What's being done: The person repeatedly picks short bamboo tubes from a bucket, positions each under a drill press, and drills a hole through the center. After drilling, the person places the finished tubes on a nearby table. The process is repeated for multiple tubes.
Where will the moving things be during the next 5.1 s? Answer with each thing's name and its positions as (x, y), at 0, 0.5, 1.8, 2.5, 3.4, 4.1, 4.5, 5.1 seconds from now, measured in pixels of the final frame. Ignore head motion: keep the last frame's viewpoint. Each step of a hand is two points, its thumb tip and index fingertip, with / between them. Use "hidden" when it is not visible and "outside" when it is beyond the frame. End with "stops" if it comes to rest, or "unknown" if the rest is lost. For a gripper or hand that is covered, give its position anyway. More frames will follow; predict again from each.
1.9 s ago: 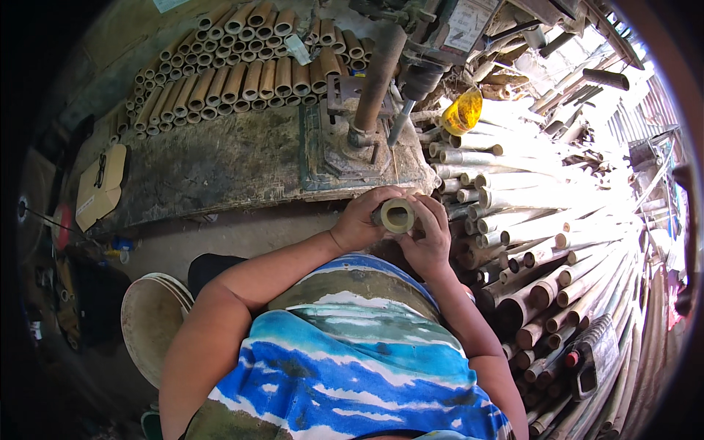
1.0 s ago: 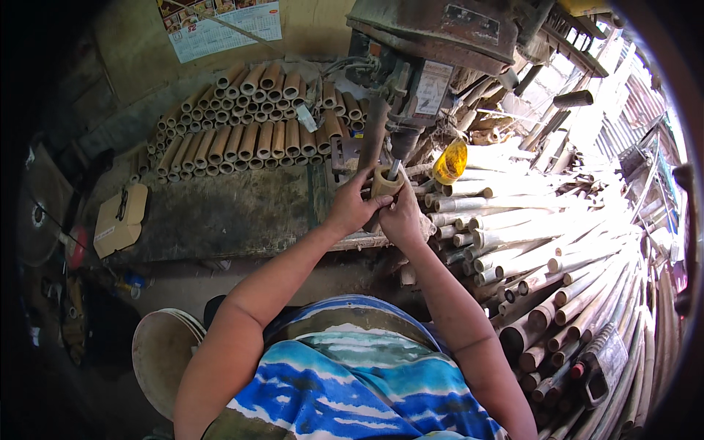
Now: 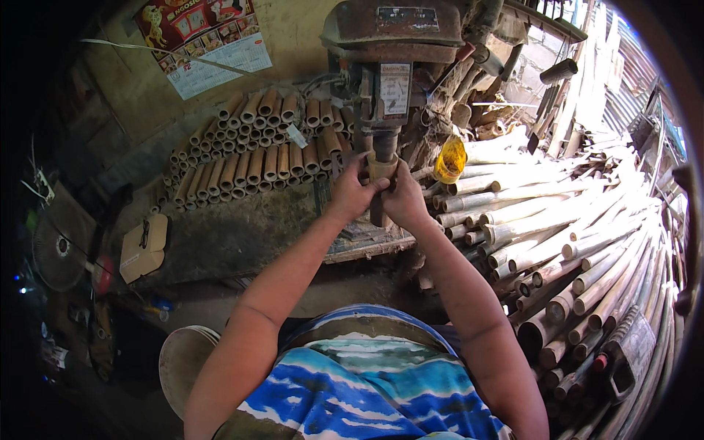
short bamboo tube: (381, 187) (381, 196) (377, 190) (377, 198) (385, 269) (398, 255) (394, 261) (397, 272)
left hand: (387, 181)/(372, 153) (388, 196)/(374, 165) (380, 187)/(370, 161) (383, 200)/(370, 173) (373, 278)/(378, 255) (375, 282)/(370, 251) (390, 280)/(383, 246) (385, 284)/(384, 248)
right hand: (386, 186)/(392, 163) (386, 199)/(393, 171) (383, 191)/(392, 172) (382, 201)/(394, 174) (382, 280)/(385, 251) (411, 254)/(430, 230) (416, 249)/(401, 256) (395, 245)/(380, 256)

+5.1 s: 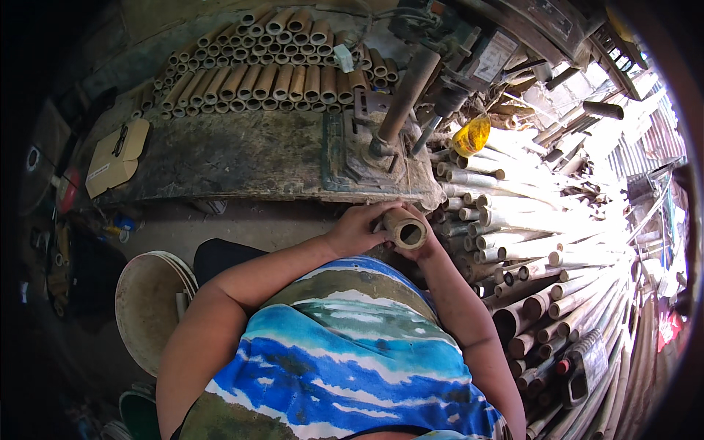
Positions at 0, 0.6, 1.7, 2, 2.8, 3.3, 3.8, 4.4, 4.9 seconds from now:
short bamboo tube: (404, 228) (381, 198) (330, 75) (326, 82) hidden hidden hidden hidden (344, 74)
short bamboo tube: hidden hidden hidden hidden (196, 329) (187, 310) (190, 301) (141, 282) (348, 196)
left hand: (391, 237)/(401, 200) (385, 225)/(380, 190) (334, 88)/(323, 80) (332, 86)/(325, 81) (166, 285)/(170, 285) (201, 324)/(190, 326) (187, 312)/(186, 320) (131, 277)/(122, 264) (329, 192)/(342, 163)
right hand: (405, 200)/(387, 206) (394, 199)/(372, 214) (409, 241)/(404, 248) (412, 248)/(407, 253) (390, 238)/(392, 243) (402, 233)/(405, 239) (408, 239)/(411, 244) (400, 255)/(406, 256) (353, 210)/(372, 178)

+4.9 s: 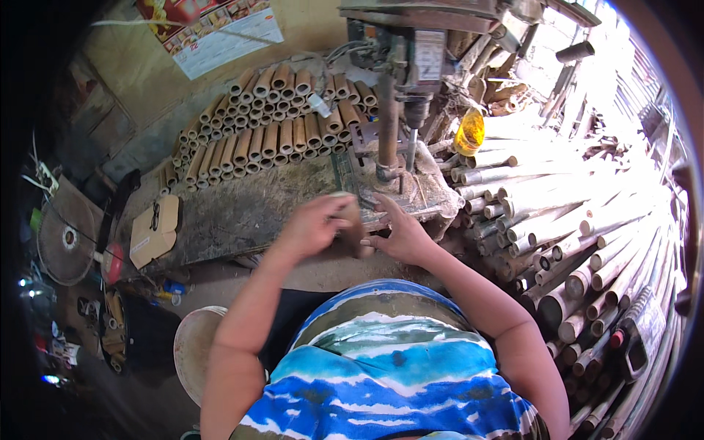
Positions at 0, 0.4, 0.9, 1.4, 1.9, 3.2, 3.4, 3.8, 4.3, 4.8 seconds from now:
short bamboo tube: (353, 225) (407, 204) (402, 176) (403, 169) (411, 169) (404, 165) (410, 163) (407, 170) (406, 159) (412, 164)
left hand: (342, 226)/(347, 198) (414, 196)/(405, 174) (412, 173)/(400, 148) (412, 165)/(401, 141) (419, 167)/(405, 143) (413, 159)/(399, 137) (418, 158)/(407, 135) (412, 168)/(402, 140) (411, 155)/(400, 133) (412, 161)/(405, 136)
right hand: (370, 237)/(381, 204) (405, 200)/(414, 184) (409, 179)/(411, 158) (411, 166)/(417, 146) (417, 168)/(423, 152) (409, 164)/(415, 149) (416, 162)/(423, 148) (413, 171)/(422, 153) (405, 160)/(417, 146) (413, 164)/(422, 148)

